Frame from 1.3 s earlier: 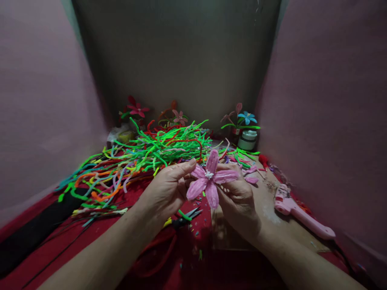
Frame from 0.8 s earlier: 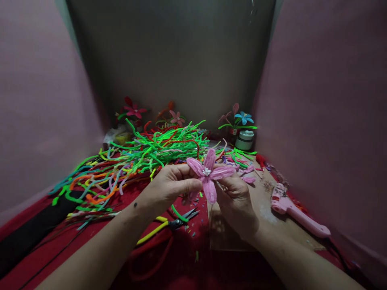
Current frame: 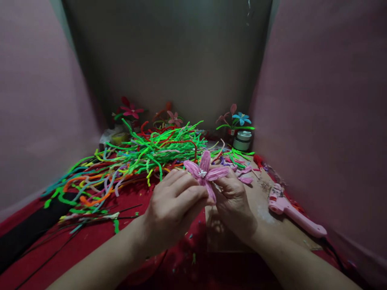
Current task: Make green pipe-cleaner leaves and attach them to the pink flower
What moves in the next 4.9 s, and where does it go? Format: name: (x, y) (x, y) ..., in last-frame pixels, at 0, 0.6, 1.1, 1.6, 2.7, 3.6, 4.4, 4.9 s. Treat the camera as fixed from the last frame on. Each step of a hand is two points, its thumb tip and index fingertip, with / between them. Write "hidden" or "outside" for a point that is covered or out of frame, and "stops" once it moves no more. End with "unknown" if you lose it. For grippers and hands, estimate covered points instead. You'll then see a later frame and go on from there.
pink pipe-cleaner flower: (204, 175) (216, 163) (210, 167) (205, 166) (204, 164) (200, 162) stops
small yellowish thread spool: hidden hidden hidden hidden (205, 190) hidden hidden (196, 186)
left hand: (206, 199)/(208, 199) (194, 169)/(191, 166) (202, 185)/(205, 186) (204, 175)/(204, 182) (200, 178)/(204, 182) (195, 176)/(198, 183) (197, 179)/(199, 179) (191, 178)/(195, 178)
right hand: (207, 181)/(200, 186) (213, 168)/(206, 171) (204, 174)/(197, 172) (204, 177)/(197, 176) (204, 177)/(202, 186) (197, 172)/(193, 171) (199, 171)/(194, 169) (197, 173)/(193, 170)

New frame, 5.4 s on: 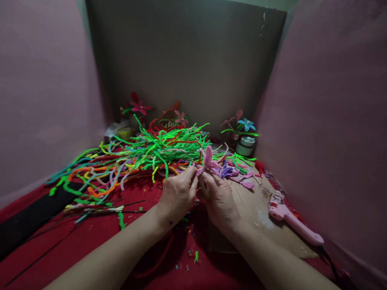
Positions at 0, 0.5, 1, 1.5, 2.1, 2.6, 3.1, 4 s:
left hand: (198, 177)/(199, 179) (197, 179)/(196, 178) (196, 180)/(198, 185) (205, 177)/(201, 187) (203, 184)/(203, 184) (204, 174)/(195, 187) (204, 178)/(203, 186) (205, 177)/(205, 182)

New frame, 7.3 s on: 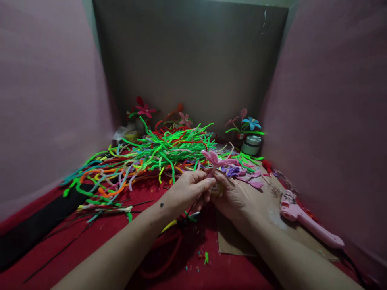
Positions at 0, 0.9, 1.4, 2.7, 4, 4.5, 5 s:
pink pipe-cleaner flower: (215, 163) (221, 159) (217, 163) (217, 165) (209, 173) stops
small yellowish thread spool: hidden (218, 182) (215, 184) (213, 182) hidden (211, 196) hidden
pile of green pipe cleaners: (174, 147) (174, 147) (184, 140) (169, 148) (172, 150) stops
left hand: (216, 180)/(211, 193) (172, 146)/(174, 149) (193, 155)/(186, 129) (180, 146)/(183, 144) (200, 185)/(205, 187) (204, 192)/(204, 199) (198, 197)/(200, 199)

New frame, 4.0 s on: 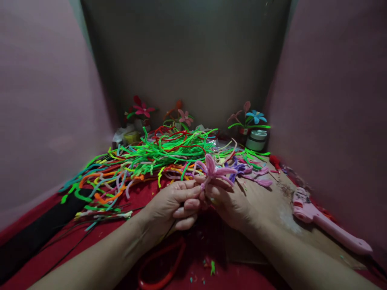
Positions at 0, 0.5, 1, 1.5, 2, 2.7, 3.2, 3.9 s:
left hand: (202, 188)/(207, 189) (207, 194)/(207, 202) (201, 200)/(203, 202) (205, 191)/(205, 203) (202, 189)/(205, 199) (202, 194)/(202, 198) (205, 186)/(205, 197) (206, 190)/(207, 202)
right hand: (207, 188)/(201, 186) (207, 186)/(203, 183) (207, 186)/(203, 187) (202, 190)/(200, 191) (207, 186)/(197, 180) (207, 185)/(201, 176) (205, 185)/(203, 185) (208, 186)/(204, 183)

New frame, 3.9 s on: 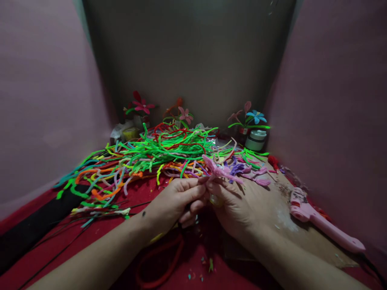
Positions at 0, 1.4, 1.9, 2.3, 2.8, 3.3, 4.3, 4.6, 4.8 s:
pink pipe-cleaner flower: (215, 172) (211, 172) (212, 169) (214, 169) (228, 167) (214, 180) (210, 178) stops
left hand: (206, 188)/(207, 201) (202, 191)/(203, 201) (206, 183)/(203, 199) (204, 186)/(209, 195) (204, 181)/(204, 198) (173, 163)/(189, 186) (208, 200)/(206, 205) (214, 203)/(208, 210) (196, 200)/(196, 202)
right hand: (209, 184)/(204, 181) (206, 184)/(198, 181) (207, 184)/(201, 181) (206, 183)/(200, 186) (216, 178)/(208, 177) (215, 185)/(210, 191) stops

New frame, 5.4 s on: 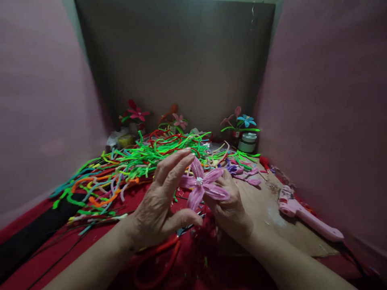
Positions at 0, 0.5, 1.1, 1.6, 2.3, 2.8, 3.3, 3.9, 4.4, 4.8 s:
pink pipe-cleaner flower: (200, 183) (199, 184) (201, 182) (217, 167) (211, 169) (208, 169) (209, 169) (203, 169) (203, 170) (208, 171)
small yellowish thread spool: hidden hidden hidden (215, 191) hidden hidden (208, 197) (205, 199) (203, 201) (206, 195)
left hand: (203, 220)/(198, 158) (207, 215)/(199, 160) (200, 216)/(190, 156) (205, 190)/(202, 176) (201, 183)/(205, 187) (202, 182)/(201, 188) (203, 188)/(206, 190) (199, 183)/(200, 191) (196, 190)/(200, 191) (196, 180)/(197, 197)
right hand: (202, 190)/(200, 197) (202, 191)/(200, 197) (202, 191)/(199, 196) (214, 171)/(208, 173) (201, 180)/(194, 174) (204, 180)/(196, 177) (204, 181)/(199, 179) (199, 183)/(192, 176) (199, 186)/(194, 183) (205, 181)/(201, 179)

